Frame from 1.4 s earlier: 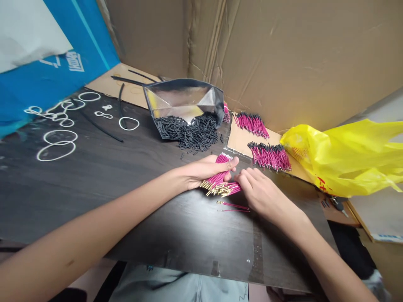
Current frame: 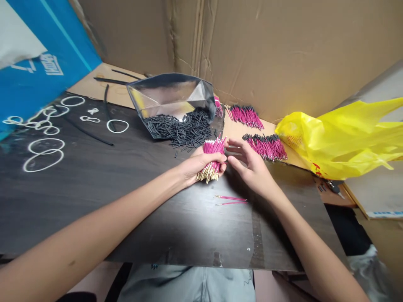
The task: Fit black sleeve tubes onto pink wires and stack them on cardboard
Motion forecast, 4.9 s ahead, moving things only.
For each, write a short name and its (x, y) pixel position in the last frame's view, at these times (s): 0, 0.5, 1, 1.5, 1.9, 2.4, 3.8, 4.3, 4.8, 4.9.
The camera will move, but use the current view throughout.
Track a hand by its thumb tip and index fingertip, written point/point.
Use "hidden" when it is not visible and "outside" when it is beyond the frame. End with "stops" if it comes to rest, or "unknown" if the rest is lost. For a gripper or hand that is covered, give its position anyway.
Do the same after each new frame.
large bundle of pink wires: (212, 159) (211, 157) (210, 155) (218, 155) (219, 155) (218, 157) (224, 166) (225, 163) (225, 169) (225, 169)
few loose pink wires: (231, 200) (231, 200) (231, 200) (231, 200) (229, 198) (222, 197) hidden hidden hidden hidden
left hand: (230, 160)/(230, 148) (229, 154)/(227, 142) (229, 149)/(221, 138) (232, 162)/(229, 143) (232, 162)/(230, 145) (233, 163)/(225, 165) (239, 183)/(233, 175) (242, 180)/(234, 168) (240, 187)/(233, 177) (239, 188)/(230, 178)
right hand: (231, 159)/(228, 144) (227, 174)/(225, 172) (231, 169)/(232, 173) (225, 167)/(223, 171) (235, 204)/(234, 196) (230, 200)/(231, 200) (231, 181)/(236, 173) (242, 170)/(239, 161) (231, 180)/(239, 152) (227, 185)/(235, 152)

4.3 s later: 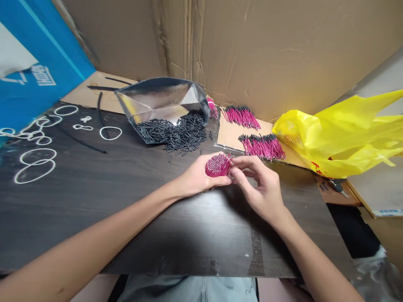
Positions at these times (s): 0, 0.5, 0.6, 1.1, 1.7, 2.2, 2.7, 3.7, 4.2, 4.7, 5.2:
large bundle of pink wires: (218, 166) (218, 172) (218, 172) (220, 176) (226, 187) (231, 194) (232, 194) (229, 184) (225, 182) (222, 179) (222, 179)
single pink wire: hidden hidden hidden hidden hidden hidden hidden hidden (246, 160) (251, 167) (245, 181)
left hand: (236, 183)/(228, 171) (234, 190)/(227, 180) (233, 191)/(224, 182) (227, 190)/(225, 186) (232, 193)/(228, 194) (233, 195)/(237, 197) (233, 193)/(239, 196) (231, 189)/(231, 189) (227, 189)/(235, 184) (226, 187)/(226, 187) (231, 187)/(231, 187)
right hand: (236, 173)/(232, 164) (224, 184)/(229, 155) (220, 189)/(225, 155) (236, 174)/(228, 153) (233, 174)/(233, 180) (235, 181)/(238, 186) (237, 183)/(240, 188) (243, 176)/(239, 172) (261, 150)/(259, 151) (261, 151)/(258, 152) (250, 161)/(250, 159)

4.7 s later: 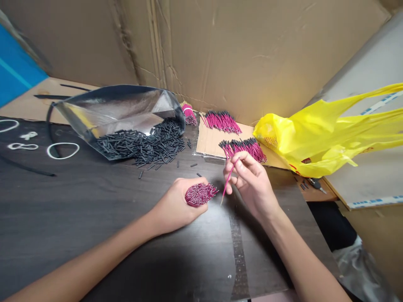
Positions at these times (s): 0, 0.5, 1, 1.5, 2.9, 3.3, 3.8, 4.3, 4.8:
large bundle of pink wires: (201, 195) (201, 195) (201, 196) (201, 196) (178, 182) (199, 201) (198, 195) (191, 185) (192, 185)
single pink wire: (227, 182) (220, 200) (223, 199) (228, 205) (214, 193) (229, 183) hidden hidden hidden
left hand: (206, 203)/(206, 204) (210, 203)/(210, 203) (208, 204)/(209, 205) (206, 204)/(204, 206) (201, 183)/(194, 180) (195, 205)/(198, 207) (221, 186)/(211, 189) (208, 171)/(204, 167) (211, 181)/(204, 180)
right hand: (235, 164)/(235, 164) (224, 177)/(226, 173) (220, 183)/(224, 179) (218, 188)/(220, 180) (221, 170)/(225, 179) (230, 162)/(234, 172) (221, 164)/(218, 172) (179, 217)/(190, 172) (195, 201)/(192, 179)

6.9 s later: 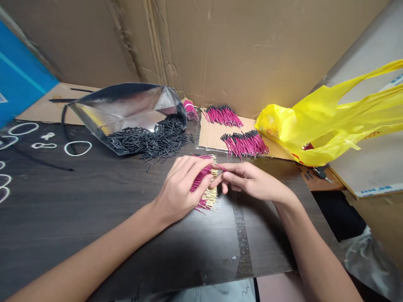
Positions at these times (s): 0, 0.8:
single pink wire: (219, 168) (213, 176)
left hand: (209, 176)/(213, 164) (212, 173)/(210, 182)
right hand: (221, 177)/(207, 172) (219, 175)/(219, 184)

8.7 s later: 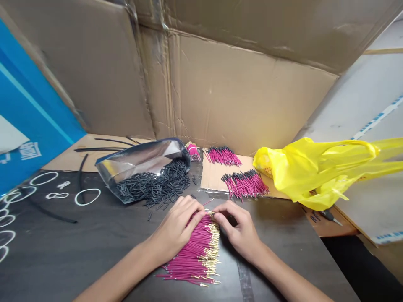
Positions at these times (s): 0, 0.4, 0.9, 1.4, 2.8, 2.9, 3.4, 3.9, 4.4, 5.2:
single pink wire: hidden hidden hidden hidden (207, 221) (207, 221) (208, 221) (209, 225) (181, 196) (181, 208)
short black sleeve tube: hidden hidden hidden hidden (214, 221) (214, 222) (213, 221) (213, 226) (190, 189) hidden
left hand: (204, 212)/(203, 220) (206, 214)/(205, 223) (206, 214)/(205, 224) (206, 214)/(205, 224) (208, 220)/(208, 227) (209, 220)/(210, 226) (209, 219)/(206, 231) (208, 221)/(209, 229) (184, 193)/(186, 197) (193, 201)/(190, 211)
right hand: (216, 215)/(213, 216) (219, 215)/(214, 216) (219, 215)/(214, 218) (218, 216)/(213, 218) (215, 224)/(217, 225) (215, 225)/(217, 225) (216, 223)/(215, 225) (216, 227)/(216, 228) (222, 201)/(219, 202) (211, 210)/(213, 214)

